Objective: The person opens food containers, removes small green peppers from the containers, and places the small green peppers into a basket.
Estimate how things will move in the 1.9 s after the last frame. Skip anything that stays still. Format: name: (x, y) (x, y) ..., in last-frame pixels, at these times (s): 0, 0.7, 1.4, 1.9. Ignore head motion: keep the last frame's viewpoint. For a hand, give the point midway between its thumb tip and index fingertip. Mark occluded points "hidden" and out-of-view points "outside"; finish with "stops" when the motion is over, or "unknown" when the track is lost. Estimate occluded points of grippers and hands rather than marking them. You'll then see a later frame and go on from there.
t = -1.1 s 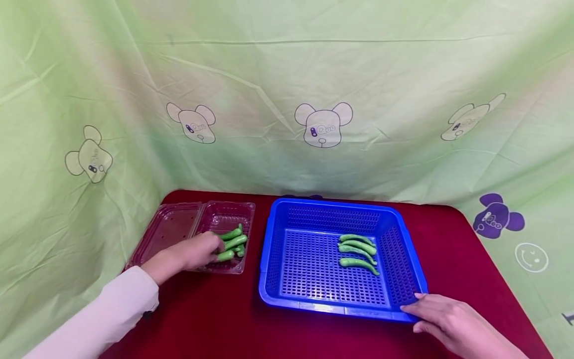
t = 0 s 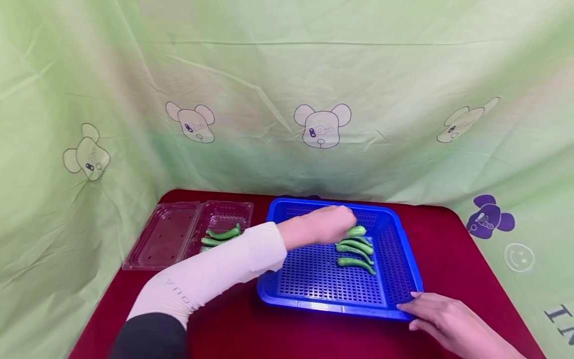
small green pepper: (354, 231) (370, 278) (370, 279) (359, 279)
left hand: (351, 234) (380, 281) (378, 280) (352, 254)

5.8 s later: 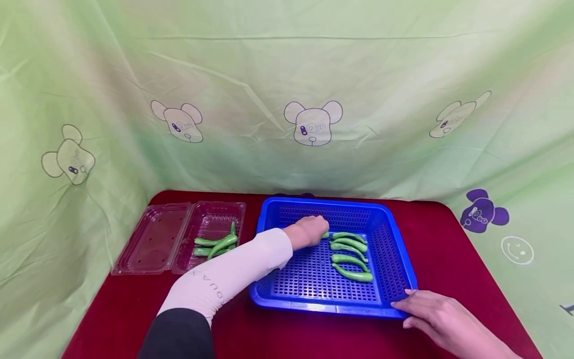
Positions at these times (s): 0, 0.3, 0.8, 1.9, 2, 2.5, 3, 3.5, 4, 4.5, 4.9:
small green pepper: (324, 235) (322, 232) (311, 234) stops
small green pepper: (222, 243) (222, 243) (222, 243) (227, 241) (227, 239) (250, 205) (306, 218) (325, 241) (325, 247) (314, 245) (314, 245)
left hand: (324, 237) (324, 234) (272, 204) (227, 245) (228, 242) (251, 208) (304, 220) (324, 237) (327, 243) (328, 236) (287, 207)

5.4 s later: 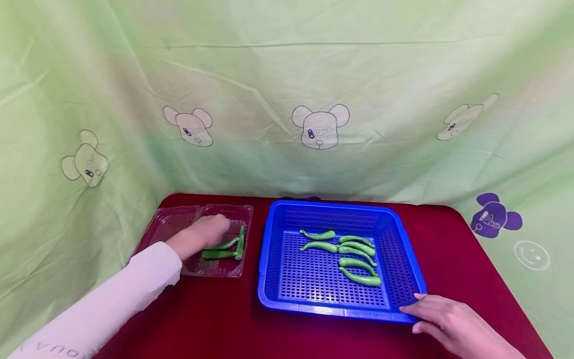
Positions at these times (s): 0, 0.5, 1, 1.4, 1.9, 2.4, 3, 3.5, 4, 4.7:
small green pepper: (223, 245) (228, 244) (230, 229) (254, 198) (325, 221) (343, 251) (337, 255) (326, 260) stops

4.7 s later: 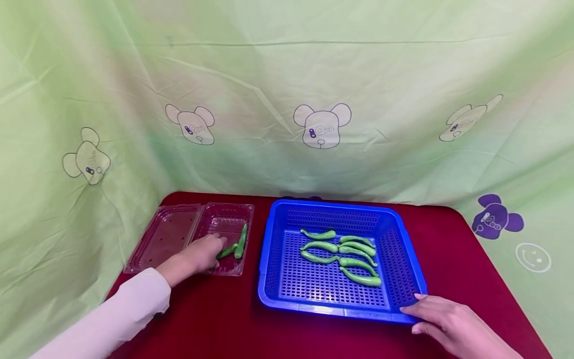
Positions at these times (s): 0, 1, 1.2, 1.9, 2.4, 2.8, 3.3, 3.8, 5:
small green pepper: (226, 252) (255, 202) (281, 202) (340, 226) (336, 260) (333, 270) (327, 270) (321, 270) (321, 270)
left hand: (224, 259) (251, 212) (276, 209) (333, 234) (332, 260) (330, 270) (332, 271) (327, 258) (243, 248)

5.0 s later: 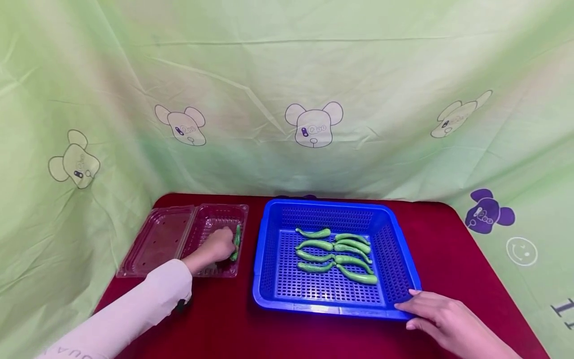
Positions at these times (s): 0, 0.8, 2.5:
small green pepper: (237, 243) (240, 221) (334, 280)
left hand: (237, 249) (243, 225) (329, 274)

